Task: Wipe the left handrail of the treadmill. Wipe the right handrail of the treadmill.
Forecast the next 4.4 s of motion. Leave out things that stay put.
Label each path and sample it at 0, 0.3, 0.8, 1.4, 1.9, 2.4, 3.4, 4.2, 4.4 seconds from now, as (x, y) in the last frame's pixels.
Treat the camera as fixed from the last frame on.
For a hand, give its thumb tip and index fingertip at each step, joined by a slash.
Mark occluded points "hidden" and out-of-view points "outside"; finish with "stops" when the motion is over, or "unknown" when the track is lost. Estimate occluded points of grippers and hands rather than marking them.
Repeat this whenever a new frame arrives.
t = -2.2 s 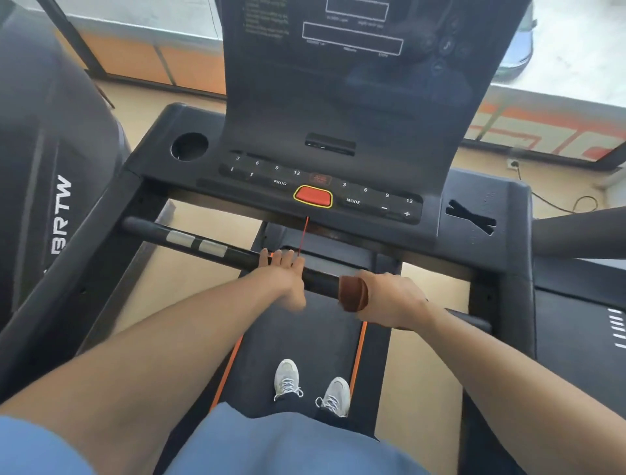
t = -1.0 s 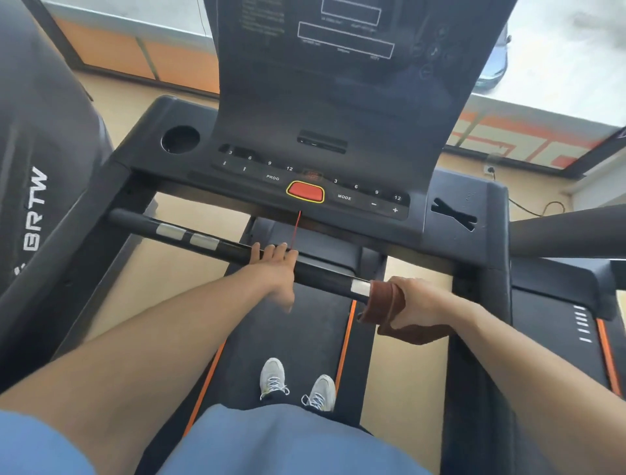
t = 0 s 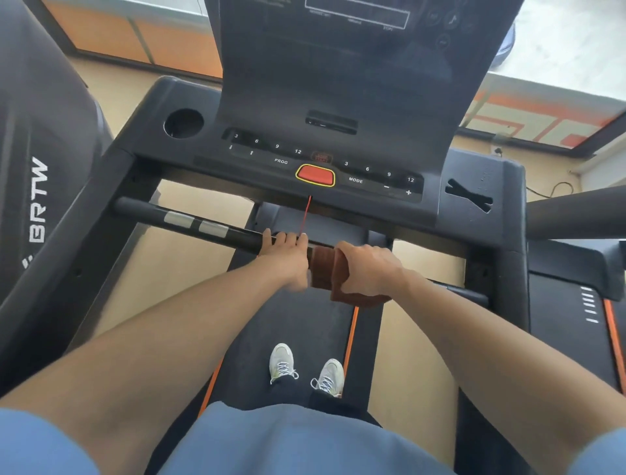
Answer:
brown cleaning cloth: (338, 273) (423, 298) (433, 298) (469, 295) (537, 233) (487, 184) (503, 226) (488, 202) (484, 199)
left hand: (296, 283)/(300, 232) (301, 265)/(305, 234) (419, 280)/(403, 272) (466, 298)/(461, 290) (553, 198)/(558, 180) (450, 204)/(464, 181) (520, 212)/(510, 186) (545, 164)/(521, 151) (539, 152)/(507, 171)
right hand: (340, 282)/(343, 260) (429, 307)/(432, 284) (432, 313)/(440, 273) (475, 314)/(502, 282) (560, 216)/(567, 214) (472, 189)/(483, 172) (480, 257)/(497, 229) (502, 178)/(526, 167) (513, 166)/(534, 158)

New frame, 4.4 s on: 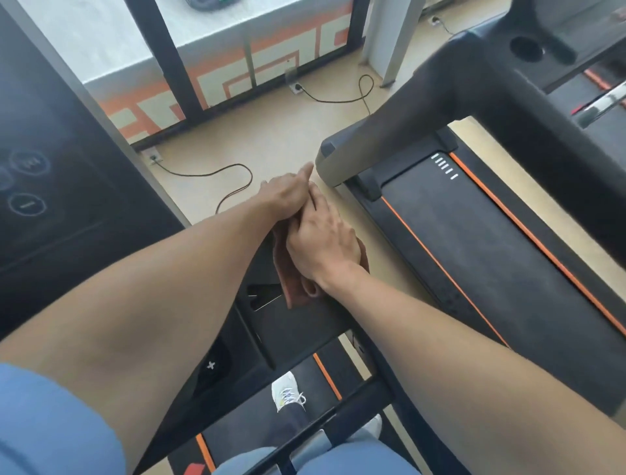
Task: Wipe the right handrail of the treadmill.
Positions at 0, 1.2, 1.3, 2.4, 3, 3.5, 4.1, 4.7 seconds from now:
brown cleaning cloth: (303, 250) (314, 270) (321, 274) (383, 372) outside outside (361, 313) outside
left hand: (309, 164)/(302, 188) (316, 261)/(300, 241) (342, 262)/(319, 231) (476, 364)/(417, 322) outside (342, 383)/(340, 377) (347, 372)/(346, 382) (359, 381)/(323, 371)
right hand: (297, 211)/(309, 179) (326, 325)/(318, 284) (337, 320)/(338, 280) (390, 364)/(408, 345) outside outside/(491, 434) (347, 307)/(371, 263) outside

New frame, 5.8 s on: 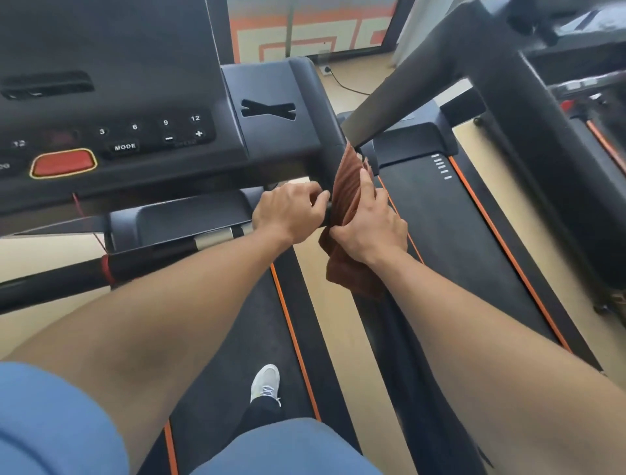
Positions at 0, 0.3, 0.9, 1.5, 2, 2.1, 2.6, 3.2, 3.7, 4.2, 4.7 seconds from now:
brown cleaning cloth: (350, 220) (364, 261) outside (443, 438) (390, 323) (380, 301) (353, 229) outside outside outside (621, 263)
left hand: (326, 186)/(319, 194) (340, 217)/(335, 192) outside/(458, 429) (397, 412)/(380, 372) (344, 301)/(351, 288) (336, 291)/(345, 283) (343, 312)/(334, 290) (463, 411)/(412, 353) (483, 429)/(450, 393) (427, 329)/(408, 298) (573, 274)/(556, 250)
right hand: (332, 225)/(368, 169) (347, 271)/(388, 218) outside/(490, 448) (420, 465)/(435, 401) (366, 315)/(409, 260) (359, 288)/(399, 235) (334, 227)/(371, 172) outside/(473, 426) (578, 469)/(578, 459) outside outside

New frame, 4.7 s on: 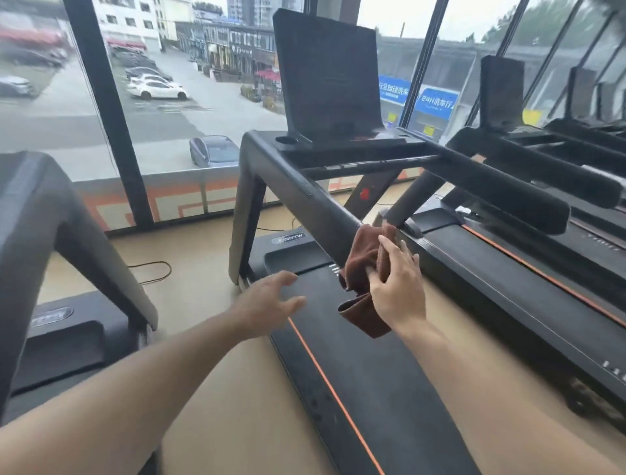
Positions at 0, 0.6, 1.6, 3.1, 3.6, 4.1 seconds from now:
brown cleaning cloth: (368, 279) (391, 257) (397, 231) (375, 260) (378, 259) (364, 268)
left hand: (307, 297)/(298, 279) (376, 238)/(371, 241) (382, 195)/(383, 201) (329, 292)/(326, 283) (346, 254)/(342, 259) (315, 257)/(316, 262)
right hand: (369, 266)/(383, 236) (407, 231)/(392, 202) (399, 196)/(381, 190) (428, 223)/(412, 260) (415, 221)/(403, 235) (386, 241)/(379, 248)

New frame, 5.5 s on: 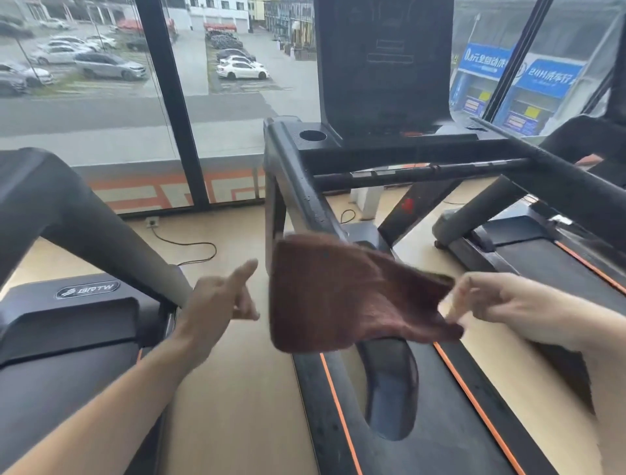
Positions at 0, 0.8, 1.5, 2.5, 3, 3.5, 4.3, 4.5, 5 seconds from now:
brown cleaning cloth: (352, 296) (328, 273) (296, 189) (370, 362) (354, 329) (293, 198) (276, 134) (276, 135) (300, 135)
left hand: (259, 260)/(255, 302) (308, 267)/(313, 245) (284, 223)/(279, 215) (347, 389)/(339, 344) unknown
right hand: (481, 318)/(458, 309) (307, 256)/(343, 230) (282, 197)/(271, 173) (352, 392)/(378, 311) (340, 360)/(341, 281) (286, 202)/(281, 163) (269, 133)/(268, 115) (266, 127)/(270, 114) (303, 132)/(305, 120)

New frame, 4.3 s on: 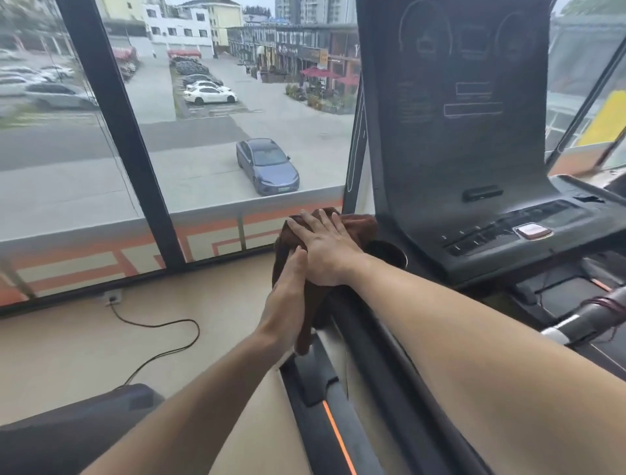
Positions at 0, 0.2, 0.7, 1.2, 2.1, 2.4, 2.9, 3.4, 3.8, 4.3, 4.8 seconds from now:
brown cleaning cloth: (315, 257) (311, 253) (361, 260) (379, 288) (384, 413) outside outside outside hidden hidden hidden
left hand: (306, 248)/(309, 240) (299, 224)/(305, 225) (351, 216)/(353, 225) (372, 203)/(358, 218) (375, 227)/(359, 227) (392, 284)/(366, 256) outside outside outside unknown
right hand: (298, 252)/(290, 215) (290, 237)/(291, 208) (365, 253)/(360, 222) (398, 277)/(380, 281) (405, 409)/(344, 362) outside/(411, 413) unknown

